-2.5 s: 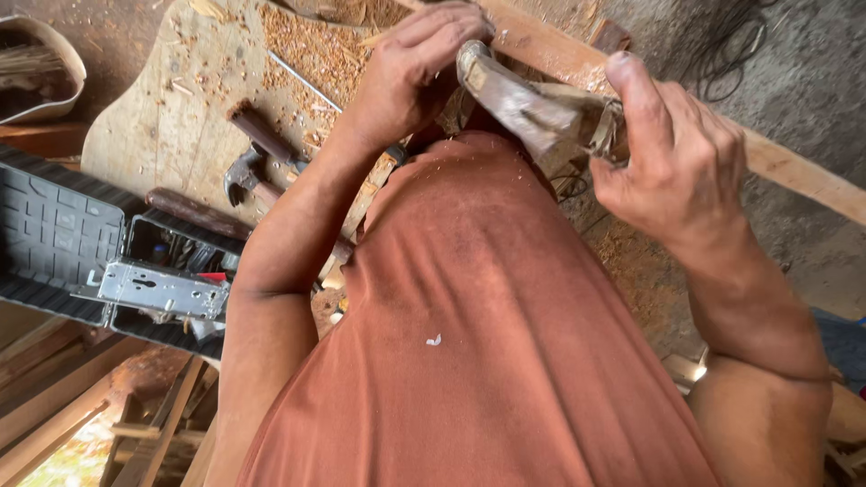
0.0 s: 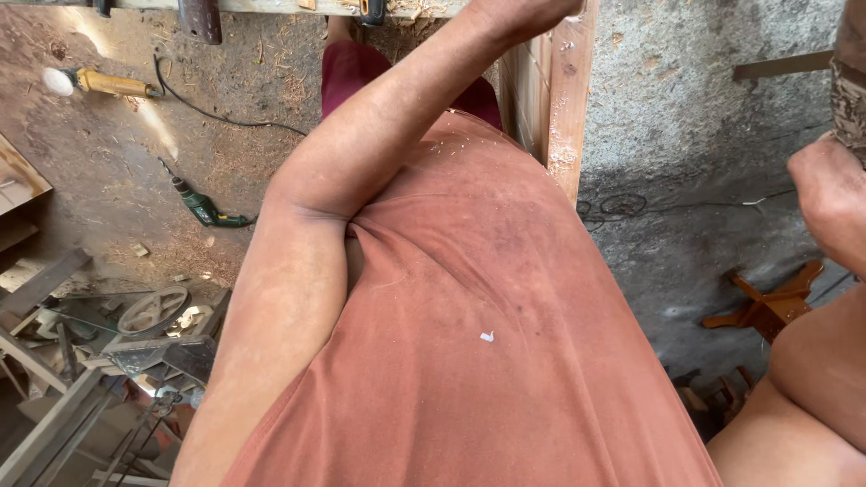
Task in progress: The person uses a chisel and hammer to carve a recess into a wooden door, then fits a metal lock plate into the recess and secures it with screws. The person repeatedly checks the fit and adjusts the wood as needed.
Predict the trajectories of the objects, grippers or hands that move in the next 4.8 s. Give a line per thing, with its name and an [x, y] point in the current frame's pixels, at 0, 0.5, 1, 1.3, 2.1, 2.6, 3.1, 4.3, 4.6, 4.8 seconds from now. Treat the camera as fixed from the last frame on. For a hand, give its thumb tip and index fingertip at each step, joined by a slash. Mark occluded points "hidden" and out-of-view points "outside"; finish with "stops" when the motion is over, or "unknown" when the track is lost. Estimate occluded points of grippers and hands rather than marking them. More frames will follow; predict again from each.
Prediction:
claw hammer with wrapped wooden handle: [850, 81] [845, 76] [809, 72] [830, 84] [800, 104] [687, 95] [654, 123] [685, 130] [700, 121] [672, 116]
chisel with round dark wooden handle: hidden hidden outside outside outside [565, 2] [564, 20] [590, 50] [581, 46] [576, 39]
right hand: [799, 142]/[807, 148] [800, 150]/[817, 145] [750, 118]/[799, 18] [747, 130]/[825, 18] [760, 201]/[816, 129] [699, 166]/[762, 69] [664, 179]/[742, 80] [704, 200]/[777, 107] [684, 175]/[774, 83] [664, 203]/[737, 115]

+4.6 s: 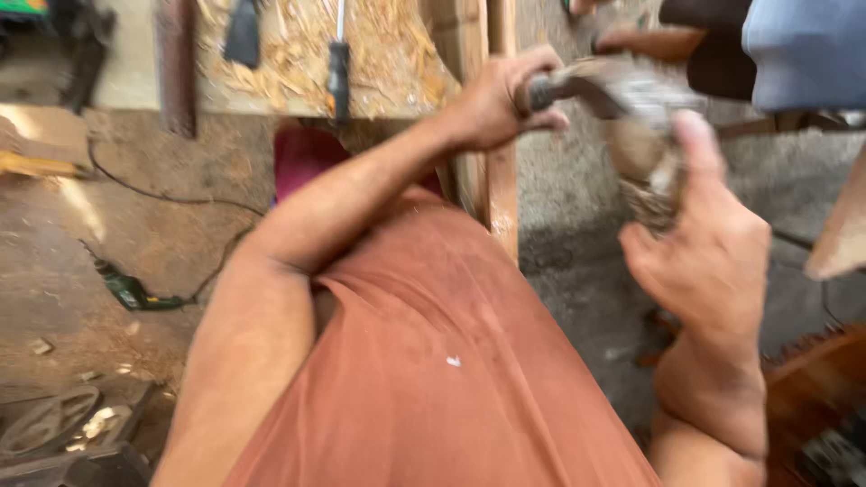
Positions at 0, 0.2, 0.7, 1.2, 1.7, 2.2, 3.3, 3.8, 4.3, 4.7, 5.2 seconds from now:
claw hammer with wrapped wooden handle: [641, 149] [619, 146] [697, 187] [689, 151] [590, 109] [677, 137] [633, 153] [647, 135] [616, 111] [674, 131] [677, 166]
chisel with round dark wooden handle: [536, 93] [532, 88] [510, 35] [498, 47] [488, 39] [505, 60] [496, 68] [499, 57] [491, 35] [507, 46] [533, 69]
left hand: [573, 119]/[561, 83] [561, 116]/[574, 107] [554, 51]/[547, 33] [550, 64]/[541, 60] [541, 65]/[543, 59] [541, 74]/[533, 66] [538, 87]/[528, 69] [541, 67]/[533, 57] [508, 61]/[488, 53] [537, 61]/[500, 67] [548, 90]/[547, 83]
right hand: [635, 193]/[692, 118] [622, 218]/[668, 143] [662, 242]/[710, 193] [664, 205]/[713, 163] [632, 162]/[660, 66] [650, 198]/[697, 135] [641, 179]/[675, 108] [616, 152]/[673, 67] [627, 151]/[664, 86] [660, 200]/[702, 147] [649, 194]/[691, 145]

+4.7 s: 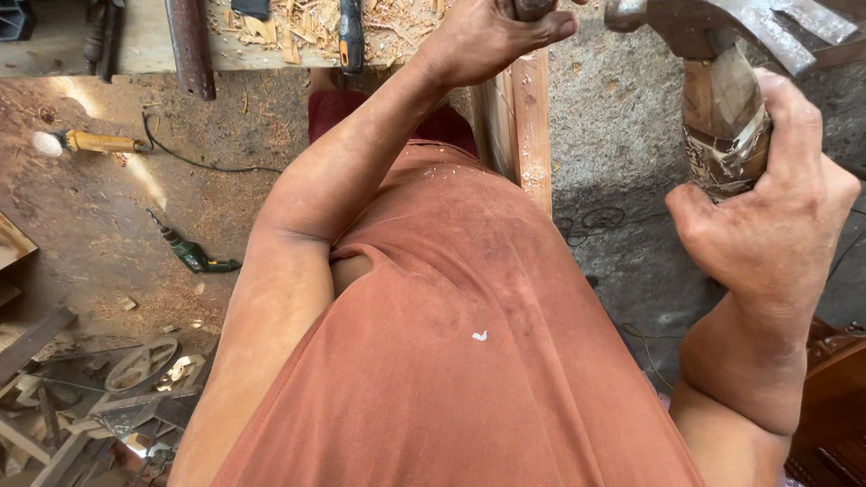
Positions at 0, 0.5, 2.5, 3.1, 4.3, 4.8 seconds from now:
claw hammer with wrapped wooden handle: [721, 97] [722, 139] [736, 132] [742, 126] [694, 125] [706, 100]
chisel with round dark wooden handle: [532, 8] [560, 33] [533, 26] [558, 42] [525, 35] [534, 48]
left hand: [565, 23]/[524, 33] [576, 56]/[576, 48] [569, 37]/[567, 40] [560, 55]/[567, 51] [539, 41]/[532, 44] unknown
right hand: [701, 180]/[755, 116] [688, 173]/[739, 113] [703, 184]/[762, 133] [711, 184]/[757, 115] [669, 168]/[727, 92] [688, 165]/[740, 82]

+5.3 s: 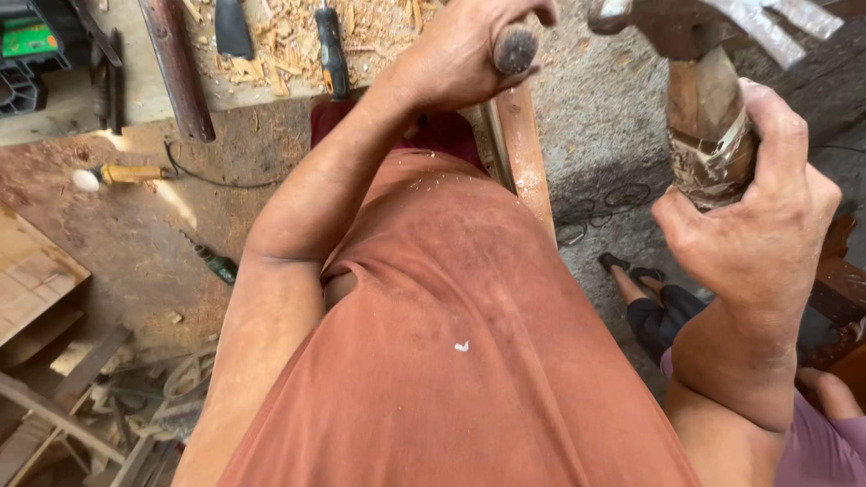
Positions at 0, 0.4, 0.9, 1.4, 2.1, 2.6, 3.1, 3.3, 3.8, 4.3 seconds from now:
claw hammer with wrapped wooden handle: [705, 106] [690, 106] [711, 86] [641, 109] [718, 161] [683, 236] [670, 241] [673, 222] [614, 275] [570, 231]
chisel with round dark wooden handle: [513, 50] [502, 19] [516, 41] [540, 51] [567, 34] [609, 81] [615, 82] [606, 95] [603, 119] outside
left hand: [530, 54]/[528, 20] [504, 31]/[500, 12] [518, 64]/[521, 26] [531, 64]/[554, 59] [540, 67]/[581, 54] [605, 86]/[648, 75] [590, 76]/[614, 71] [578, 79]/[617, 80] [590, 130]/[614, 107] [693, 71]/[733, 62]
right hand: [684, 173]/[743, 102] [682, 175]/[731, 102] [696, 149]/[729, 81] [666, 146]/[699, 73] [677, 207]/[742, 153] [653, 261]/[716, 237] [638, 230]/[708, 196] [643, 252]/[715, 221] [569, 302]/[607, 292] [538, 263]/[571, 251]

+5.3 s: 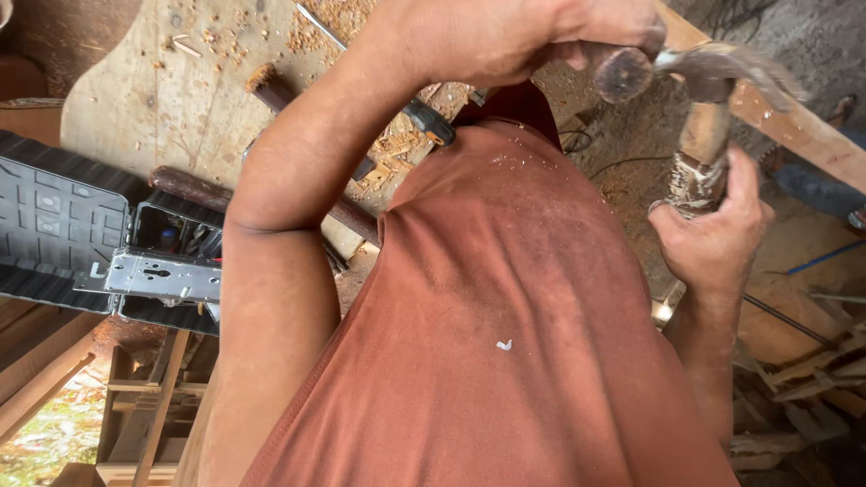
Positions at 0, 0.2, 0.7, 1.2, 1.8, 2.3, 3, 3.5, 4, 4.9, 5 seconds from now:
claw hammer with wrapped wooden handle: [704, 133] [790, 221] [750, 161] [762, 185] [694, 149] [778, 162] [750, 183] [722, 162] [362, 123] [336, 153] [336, 153]
chisel with round dark wooden handle: [616, 70] [614, 79] outside [520, 9] [599, 65] [535, 15] [525, 88] [433, 56] [188, 185] stops
screwdriver with black and orange handle: [410, 108] [410, 108] [410, 108] [410, 108] [410, 108] [410, 108] [410, 108] [410, 108] [410, 108] [429, 130] [525, 134]
left hand: [579, 60]/[630, 63] [580, 64]/[614, 59] outside/[574, 3] [541, 49]/[553, 10] [541, 76]/[581, 63] [491, 20]/[508, 6] [518, 82]/[530, 58] [445, 66]/[435, 34] [233, 161]/[160, 147] [227, 182]/[177, 146] [233, 152]/[183, 110]
right hand: [669, 202]/[716, 159] [693, 209]/[758, 161] [714, 203]/[788, 146] [701, 233]/[772, 188] [675, 201]/[747, 128] [703, 215]/[782, 147] [692, 228]/[749, 184] [663, 207]/[717, 148] [425, 160]/[392, 94] [482, 158]/[463, 116] [567, 173]/[553, 123]

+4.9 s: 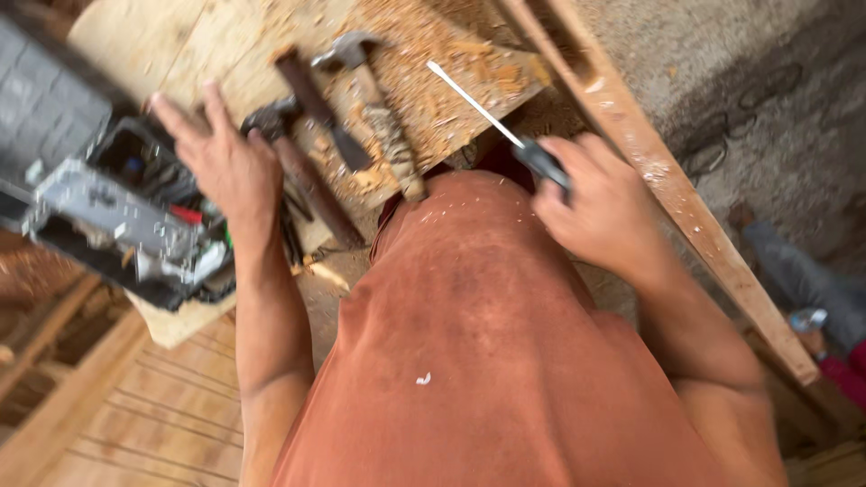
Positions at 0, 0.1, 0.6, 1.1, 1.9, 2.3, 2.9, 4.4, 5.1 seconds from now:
screwdriver with black and orange handle: [514, 139] [618, 166] [605, 110] [583, 115] [647, 176] [611, 99] [597, 107] [605, 133] [715, 199]
left hand: [254, 134]/[218, 79] [285, 104]/[256, 43] [481, 36]/[460, 38] [499, 45]/[471, 37] [507, 122]/[497, 102] [517, 58]/[491, 37] [490, 54]/[466, 42] [507, 77]/[485, 53] [539, 156]/[524, 108]
right hand: [551, 179]/[546, 136] [646, 210]/[646, 162] [633, 151]/[642, 130] [590, 152]/[611, 115] [668, 207]/[689, 167] [629, 127]/[638, 106] [602, 143]/[618, 112] [609, 158]/[624, 132] [717, 236]/[731, 212]

